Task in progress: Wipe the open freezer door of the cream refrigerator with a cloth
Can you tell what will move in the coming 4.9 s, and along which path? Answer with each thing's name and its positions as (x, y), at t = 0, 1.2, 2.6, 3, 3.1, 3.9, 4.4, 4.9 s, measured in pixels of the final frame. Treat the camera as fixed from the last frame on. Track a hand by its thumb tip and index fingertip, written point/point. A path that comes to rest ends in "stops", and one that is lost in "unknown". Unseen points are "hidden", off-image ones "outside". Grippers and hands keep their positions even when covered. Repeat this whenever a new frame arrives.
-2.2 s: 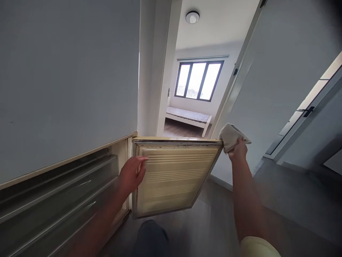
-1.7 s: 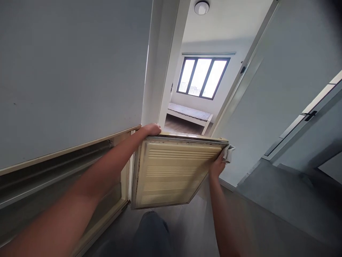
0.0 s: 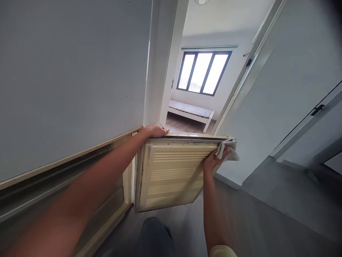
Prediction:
white cloth: (228, 149) (231, 164) (220, 175) (192, 176) (181, 176) (176, 181) (162, 186) (148, 191)
right hand: (211, 151)/(223, 146) (217, 162)/(229, 160) (205, 175)/(215, 171) (180, 180)/(188, 172) (170, 183)/(175, 173) (169, 192)/(166, 183) unknown

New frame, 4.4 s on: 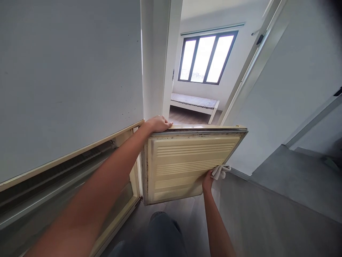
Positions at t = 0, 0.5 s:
white cloth: (169, 181) (155, 186)

